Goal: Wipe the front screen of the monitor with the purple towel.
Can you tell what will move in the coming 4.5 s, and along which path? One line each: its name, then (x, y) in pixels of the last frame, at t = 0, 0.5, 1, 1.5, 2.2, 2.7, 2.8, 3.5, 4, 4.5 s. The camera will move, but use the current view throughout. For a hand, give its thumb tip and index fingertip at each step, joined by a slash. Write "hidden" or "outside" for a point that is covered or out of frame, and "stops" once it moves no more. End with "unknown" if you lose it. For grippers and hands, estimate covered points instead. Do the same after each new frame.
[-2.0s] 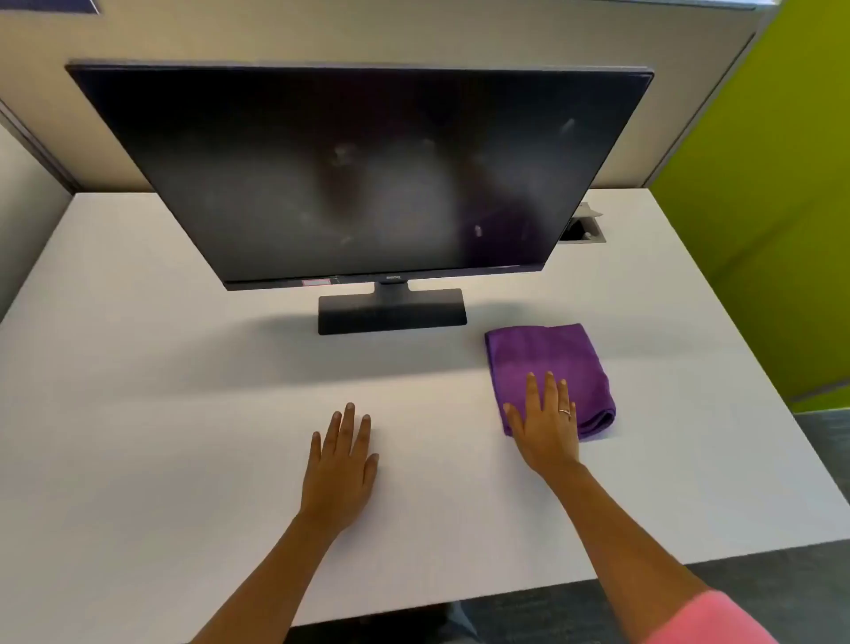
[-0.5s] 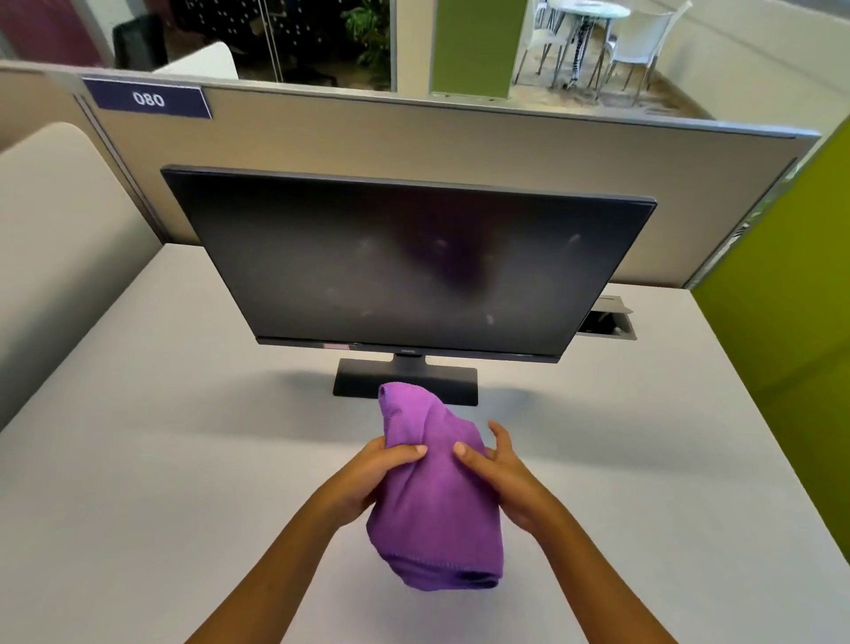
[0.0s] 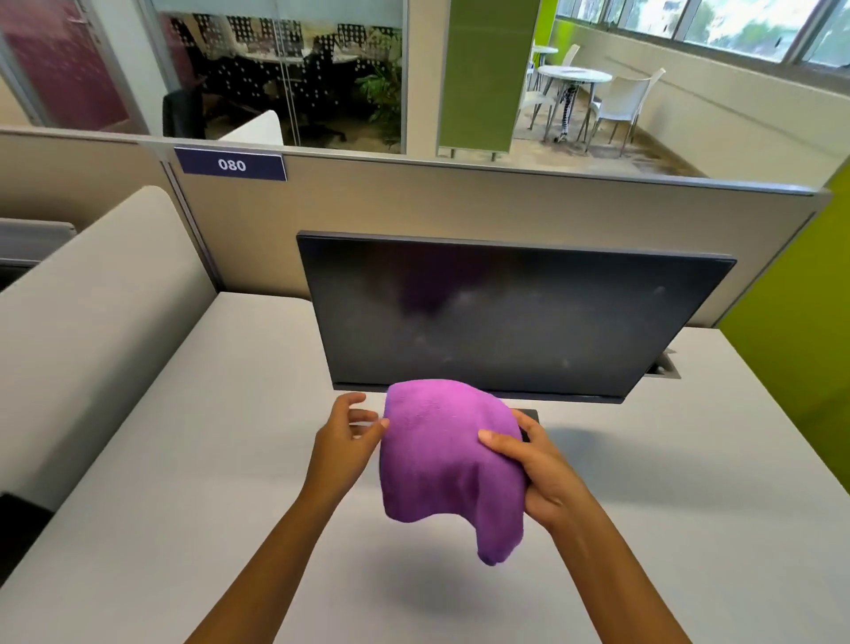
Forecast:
purple towel: (449, 458) (431, 339) (386, 261) (543, 275) (408, 261) (595, 275) (643, 280) (688, 283) (647, 280) (721, 306)
left hand: (386, 417)/(367, 399) (281, 254)/(286, 229) (269, 229)/(313, 227) (281, 232)/(307, 218) (295, 247)/(301, 223) (416, 261)/(397, 230) (453, 259)/(435, 230) (510, 266)/(499, 236) stops
right hand: (476, 439)/(483, 418) (400, 312)/(403, 291) (316, 263)/(325, 229) (481, 265)/(499, 234) (352, 268)/(338, 219) (549, 282)/(533, 234) (588, 286)/(574, 237) (610, 285)/(607, 234) (590, 284)/(577, 233) (699, 284)/(716, 237)

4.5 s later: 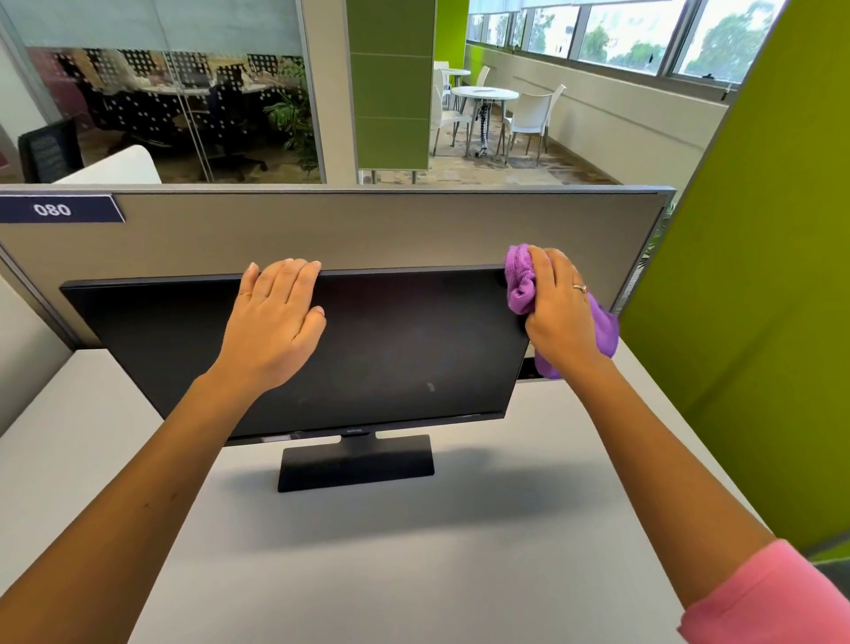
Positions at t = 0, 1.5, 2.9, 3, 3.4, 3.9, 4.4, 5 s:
purple towel: (558, 312) (479, 305) (409, 362) (398, 357) (335, 383) (297, 335) (298, 361) (202, 363)
left hand: (312, 305)/(312, 265) (289, 304)/(306, 255) (61, 282)/(69, 264) (58, 284)/(69, 264) (61, 292)/(72, 265) (55, 298)/(77, 268) (58, 300)/(85, 268) (14, 285)/(80, 274)
right hand: (529, 294)/(535, 246) (408, 313)/(423, 261) (356, 364)/(378, 318) (338, 341)/(370, 301) (295, 406)/(299, 359) (241, 313)/(291, 275) (278, 350)/(291, 324) (159, 372)/(146, 349)

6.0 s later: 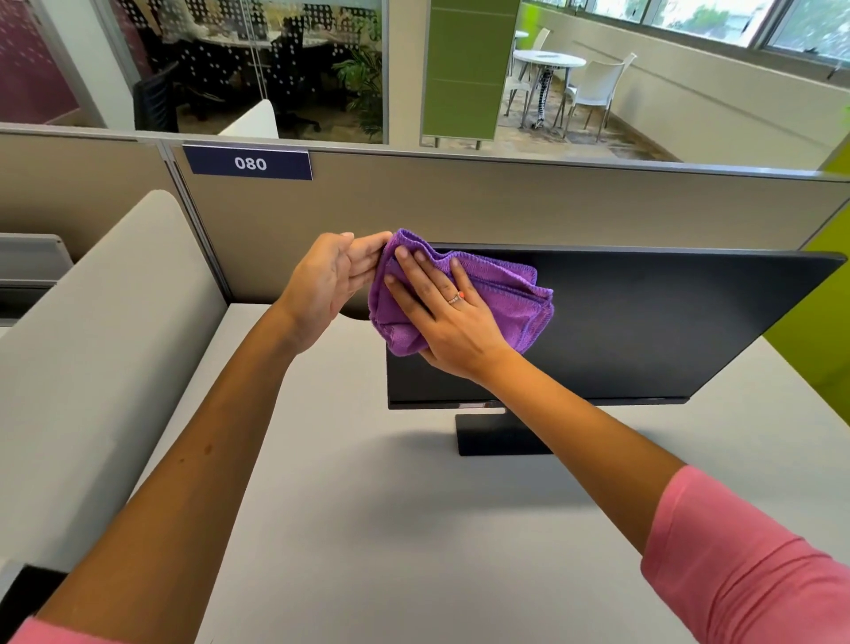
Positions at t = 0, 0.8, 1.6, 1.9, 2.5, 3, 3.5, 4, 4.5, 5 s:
purple towel: (458, 299) (462, 323) (456, 404) (454, 348) (451, 424) (465, 441) (462, 450) (530, 447) (508, 360) (539, 377)
left hand: (348, 237)/(390, 237) (378, 247)/(396, 240) (342, 312)/(388, 317) (346, 321)/(389, 331) (348, 329)/(389, 331) (361, 365)/(391, 358) (369, 370)/(392, 356) (372, 315)/(386, 288) (477, 295)/(469, 242) (510, 282)/(514, 231)
right hand: (406, 322)/(396, 270) (417, 342)/(405, 290) (433, 417)/(403, 388) (417, 373)/(406, 327) (424, 441)/(402, 408) (423, 453)/(414, 409) (422, 452)/(418, 410) (525, 414)/(553, 396) (462, 359)/(493, 327) (544, 347)/(588, 345)

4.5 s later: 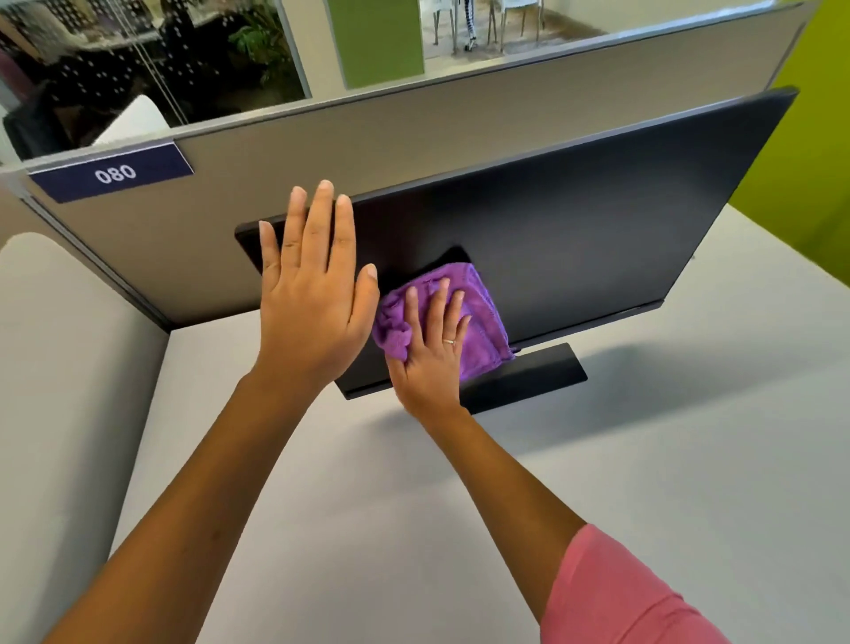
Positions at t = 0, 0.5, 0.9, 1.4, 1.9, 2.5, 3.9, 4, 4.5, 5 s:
purple towel: (445, 319) (487, 326) (441, 343) (543, 289) (541, 306) (616, 250) (732, 166) (713, 191) (715, 222) (711, 232)
left hand: (362, 260)/(338, 198) (400, 234)/(391, 169) (397, 234)/(393, 175) (421, 241)/(409, 164) (558, 190)/(548, 121) (567, 190)/(553, 121) (626, 174)/(610, 116) stops
right hand: (394, 331)/(419, 287) (482, 293)/(533, 277) (395, 367)/(407, 319) (545, 256)/(593, 242) (502, 321)/(528, 276) (574, 230)/(624, 191) (746, 132)/(770, 97) (744, 150)/(751, 123) (743, 173)/(726, 158) (686, 211)/(725, 170)

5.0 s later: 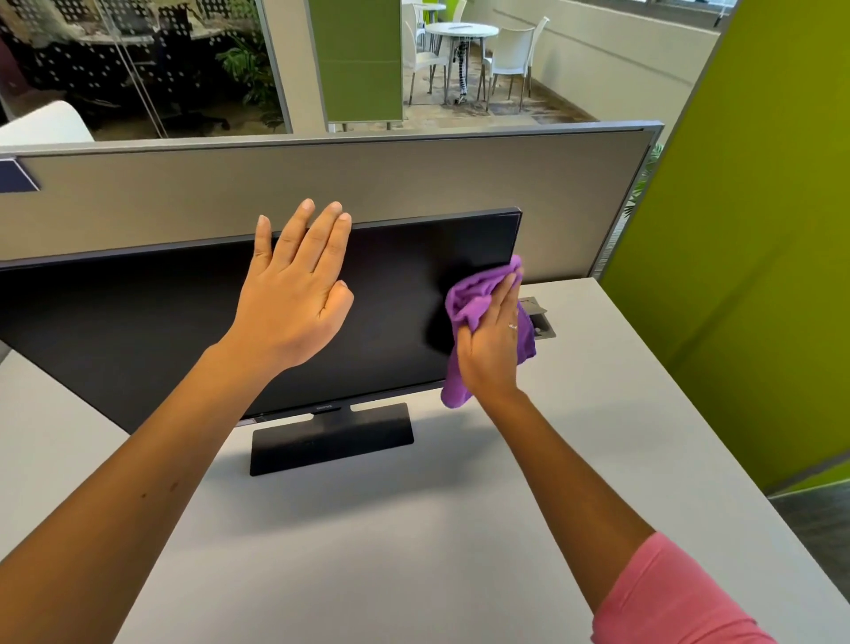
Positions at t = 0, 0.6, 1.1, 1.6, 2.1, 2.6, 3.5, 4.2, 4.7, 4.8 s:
purple towel: (486, 325) (486, 327) (475, 405) (478, 425) (465, 423) (445, 426) (496, 417) (469, 442) (470, 450) (470, 453)
left hand: (337, 275)/(342, 213) (342, 282)/(337, 216) (352, 286)/(339, 218) (320, 283)/(316, 220) (257, 291)/(251, 228) stops
right hand: (463, 303)/(503, 271) (451, 311)/(494, 278) (456, 390)/(481, 357) (483, 391)/(470, 387) (454, 404)/(467, 381) (418, 406)/(424, 398) (478, 388)/(478, 385) (418, 482)/(422, 466) (452, 427)/(462, 410) (457, 428)/(477, 412)

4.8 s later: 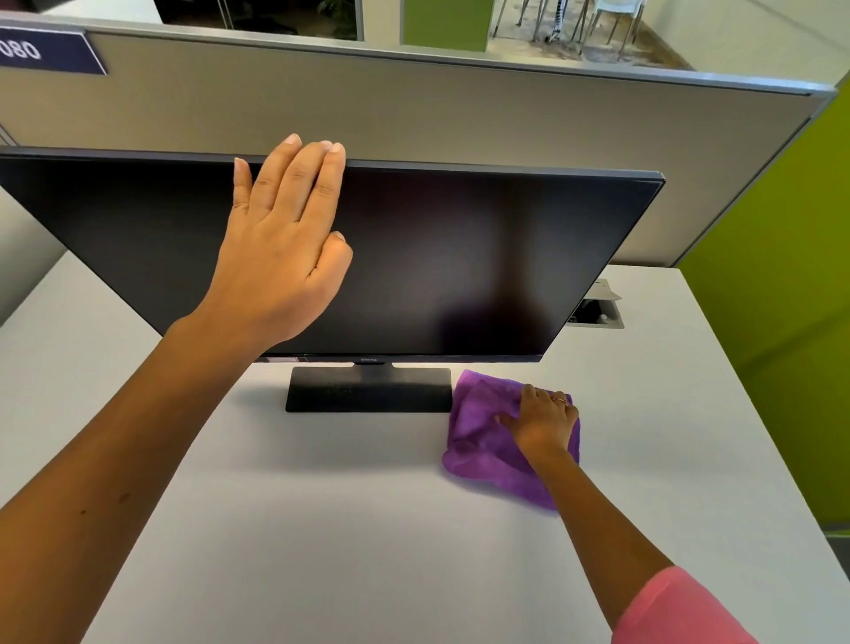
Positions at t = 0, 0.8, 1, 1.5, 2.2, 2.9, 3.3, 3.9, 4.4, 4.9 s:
purple towel: (510, 436) (507, 415) (508, 414) (508, 410) (509, 411) (510, 413) (509, 416) (504, 418) (509, 416) (457, 397)
left hand: (327, 227)/(332, 149) (325, 229)/(334, 149) (328, 227)/(335, 148) (328, 227)/(334, 147) (328, 226)/(333, 146) (330, 229)/(334, 144) (355, 226)/(329, 143) (352, 225)/(328, 143) (262, 271)/(208, 200) (168, 201)/(130, 131)
right hand: (502, 407)/(525, 394) (525, 373)/(532, 362) (537, 368)/(545, 359) (535, 366)/(536, 361) (540, 364)/(538, 359) (549, 363)/(539, 371) (480, 377)/(480, 365) (531, 366)/(528, 364) (485, 375)/(486, 364) (388, 378)/(381, 364)

